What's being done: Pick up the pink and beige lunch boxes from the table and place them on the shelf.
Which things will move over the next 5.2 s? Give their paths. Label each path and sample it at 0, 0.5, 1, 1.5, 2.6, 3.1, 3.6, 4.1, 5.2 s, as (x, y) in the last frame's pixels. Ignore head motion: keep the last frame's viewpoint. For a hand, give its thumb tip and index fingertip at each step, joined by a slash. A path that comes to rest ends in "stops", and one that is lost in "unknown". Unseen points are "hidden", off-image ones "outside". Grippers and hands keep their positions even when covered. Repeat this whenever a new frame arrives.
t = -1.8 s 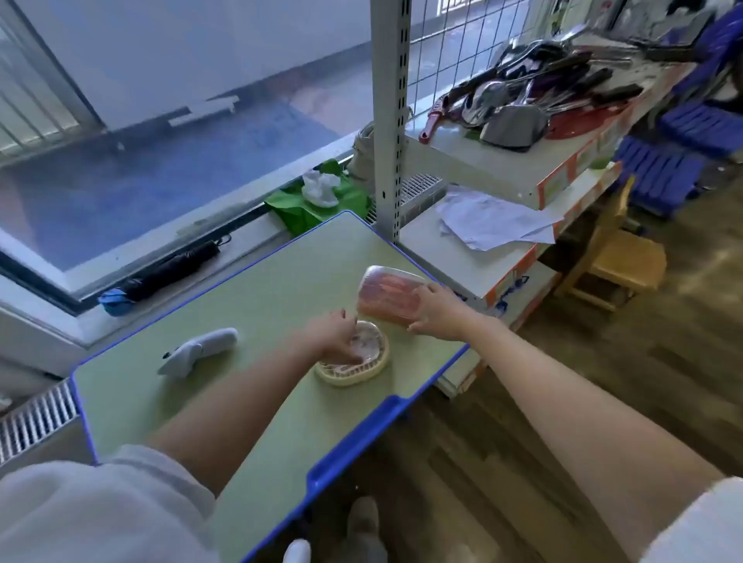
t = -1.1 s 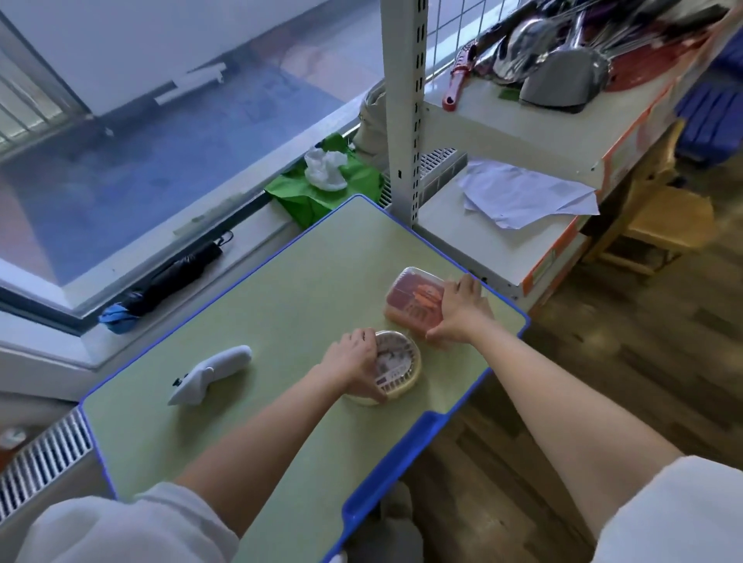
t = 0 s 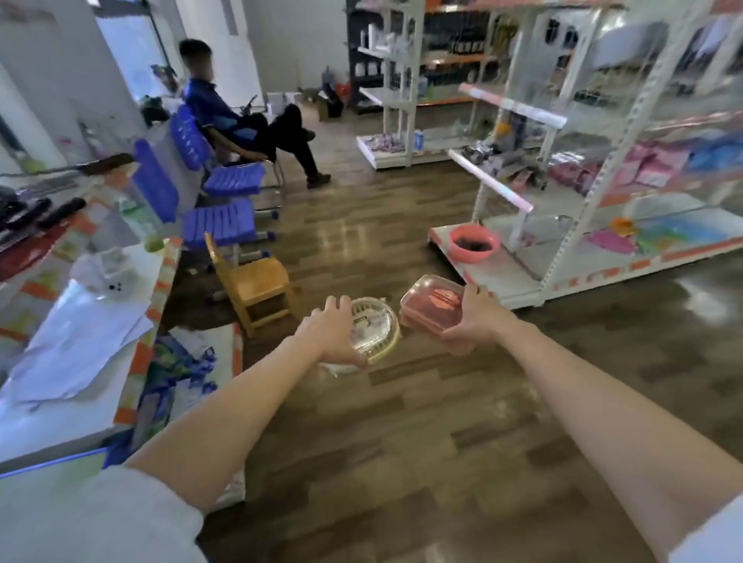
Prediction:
beige oval lunch box: (363, 332) (553, 262) (661, 233) outside outside (719, 119) (662, 112) (615, 120) (612, 106)
pink lunch box: (439, 311) (651, 273) outside outside outside outside (710, 107) (646, 118) (642, 100)
left hand: (373, 362)/(351, 298) (551, 278)/(548, 230) (657, 243)/(657, 207) outside outside (740, 120)/(719, 98) (684, 111)/(661, 98) (636, 115)/(611, 108) (625, 99)/(616, 99)
right hand: (436, 335)/(467, 289) (641, 285)/(694, 259) (731, 225)/outside outside outside outside (742, 97)/(722, 100) (665, 111)/(660, 103) (661, 93)/(648, 87)

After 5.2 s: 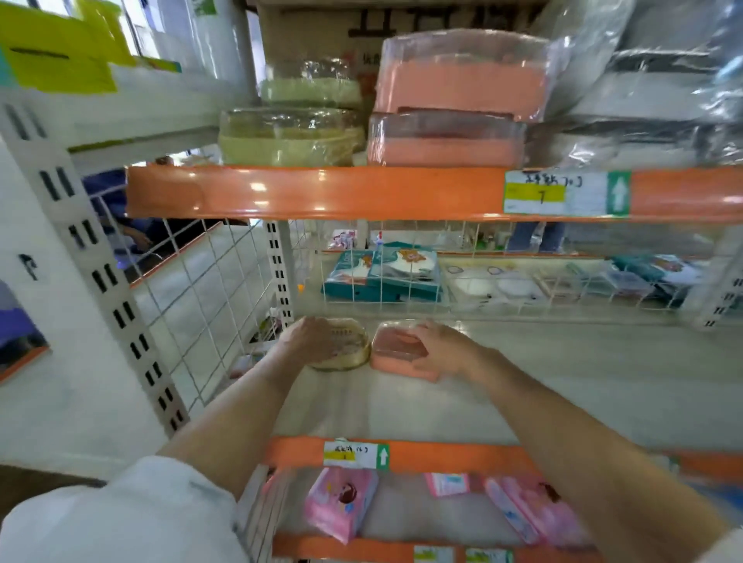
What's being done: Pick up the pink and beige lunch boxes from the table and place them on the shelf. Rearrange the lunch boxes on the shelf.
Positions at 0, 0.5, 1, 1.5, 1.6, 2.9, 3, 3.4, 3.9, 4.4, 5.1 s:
beige oval lunch box: (287, 138) (287, 138) (287, 138) (287, 138) (287, 138) (303, 125) (298, 113) (310, 108) (355, 361) (334, 431) (329, 402)
pink lunch box: (464, 77) (464, 77) (464, 77) (444, 75) (437, 80) (433, 81) (423, 76) (454, 95) (485, 313) (461, 418) (416, 398)
left hand: (331, 345)/(323, 336) (379, 370)/(368, 353) (435, 241)/(404, 220) (366, 92)/(341, 78) (331, 91)/(310, 75) (346, 130)/(295, 84) (362, 127)/(269, 60) (390, 137)/(263, 13) (418, 400)/(327, 282) (367, 461)/(316, 372) (345, 422)/(328, 371)
right hand: (404, 363)/(405, 326) (441, 426)/(435, 387) (510, 339)/(486, 258) (467, 108)/(488, 38) (453, 71)/(479, 41) (397, 74)/(459, 17) (391, 67)/outside (432, 105)/(516, 19) (487, 382)/(520, 241) (454, 466)/(467, 352) (396, 414)/(421, 357)

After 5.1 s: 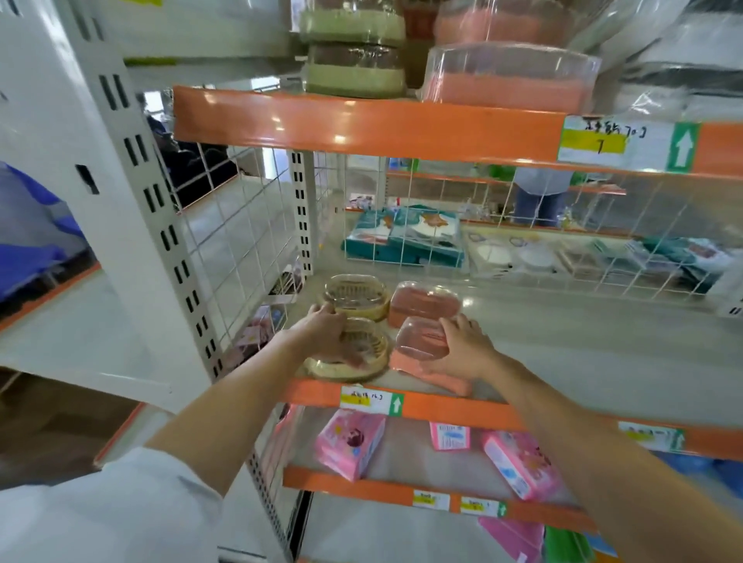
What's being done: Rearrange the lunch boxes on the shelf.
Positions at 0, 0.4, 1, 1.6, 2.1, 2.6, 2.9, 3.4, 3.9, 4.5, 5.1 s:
beige oval lunch box: (352, 22) (352, 22) (352, 22) (352, 22) (352, 22) (352, 22) (356, 18) (352, 24) (314, 36) (319, 44) outside
beige oval lunch box: (354, 71) (354, 71) (354, 71) (354, 71) (354, 71) (354, 71) (354, 71) (354, 71) (354, 71) (365, 73) outside
left hand: (363, 369)/(348, 322) (359, 364)/(346, 312) (372, 379)/(379, 343) (494, 320)/(474, 295) (506, 58)/(471, 47) outside outside (373, 20)/outside (345, 25)/(311, 0) (345, 4)/(317, 23) outside
right hand: (412, 366)/(440, 316) (405, 361)/(432, 304) (426, 396)/(422, 349) (557, 390)/(539, 295) (589, 110)/(594, 39) outside outside outside (353, 9)/(382, 5) (350, 60)/(381, 45) outside

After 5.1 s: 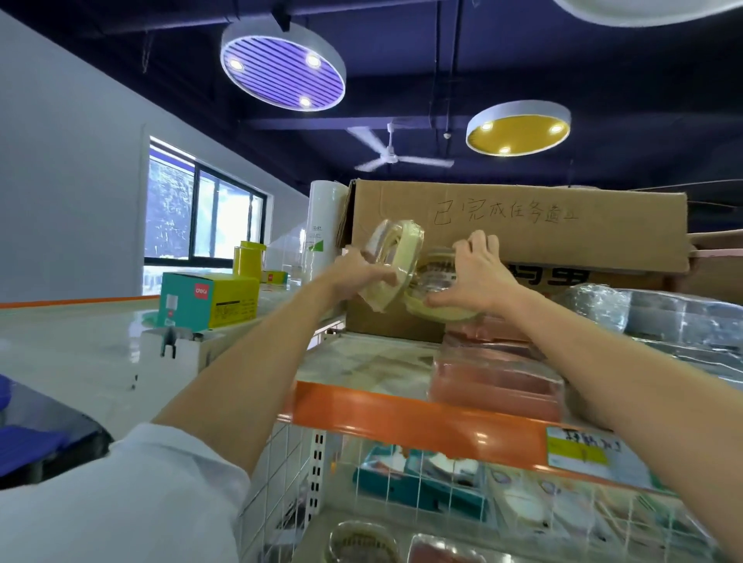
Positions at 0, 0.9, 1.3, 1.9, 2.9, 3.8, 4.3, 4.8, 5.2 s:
beige oval lunch box: (391, 265) (566, 361) outside outside (364, 536) stops
beige oval lunch box: (445, 287) (652, 417) outside outside (449, 558) (455, 556) stops
white lunch box in plastic wrap: (594, 309) (594, 309) (594, 309) (594, 309) (594, 309) (594, 309) (594, 309) (594, 309) (576, 326)
left hand: (404, 283)/(377, 263) (551, 405)/(502, 374) outside/(560, 519) outside/(351, 548) outside/(366, 505) outside outside (562, 392)/(542, 373) (539, 391)/(513, 360)
right hand: (418, 298)/(451, 248) (598, 433)/(650, 310) outside/(735, 514) outside outside/(456, 508) outside outside (676, 451)/(674, 407) (563, 348)/(574, 303)

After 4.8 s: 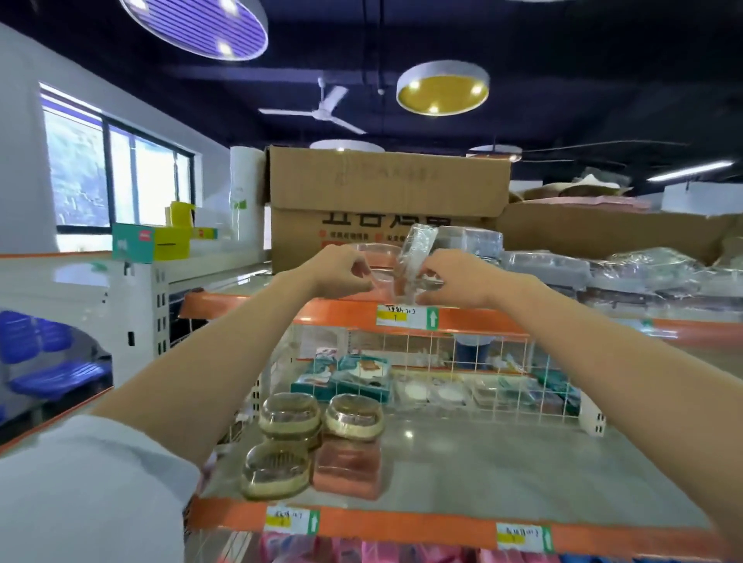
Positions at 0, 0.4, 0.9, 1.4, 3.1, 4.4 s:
pink lunch box: (362, 288) (358, 287) (359, 287) (348, 253) (287, 441) (283, 439)
white lunch box in plastic wrap: (414, 257) (413, 252) (413, 254) (406, 231) (350, 444) (352, 439)
left hand: (374, 280)/(371, 274) (378, 288)/(371, 275) (378, 301)/(369, 277) (370, 279)/(336, 235) (299, 452)/(296, 417) (342, 425)/(336, 423)
right hand: (413, 298)/(425, 281) (393, 262)/(405, 236) (406, 260)/(408, 240) (393, 238)/(426, 214) (353, 461)/(358, 416) (374, 456)/(373, 433)

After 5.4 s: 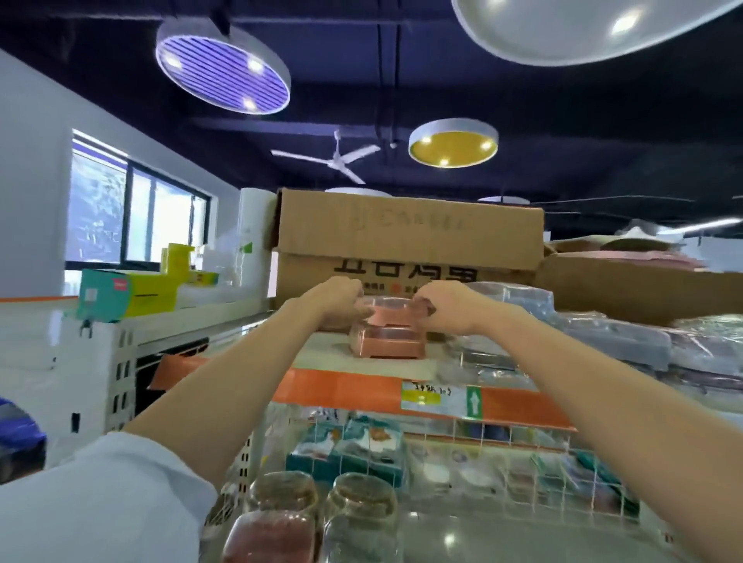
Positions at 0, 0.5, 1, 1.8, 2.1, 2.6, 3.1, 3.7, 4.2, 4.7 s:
pink lunch box: (389, 312) (389, 312) (323, 300) (343, 285) (366, 311) (436, 509) outside outside outside outside
pink lunch box: (389, 342) (389, 342) (387, 339) (382, 327) (417, 352) outside outside (493, 542) (448, 541) (480, 559)
left hand: (372, 309)/(355, 311) (402, 302)/(376, 293) (331, 290)/(304, 290) (351, 276)/(308, 282) (374, 328)/(324, 322) (431, 557)/(400, 479) outside outside outside outside
right hand: (409, 321)/(416, 311) (405, 309)/(418, 303) (395, 342)/(397, 319) (369, 331)/(400, 297) (392, 363)/(434, 309) outside/(513, 485) outside (477, 554)/(499, 508) (449, 561)/(463, 518) outside

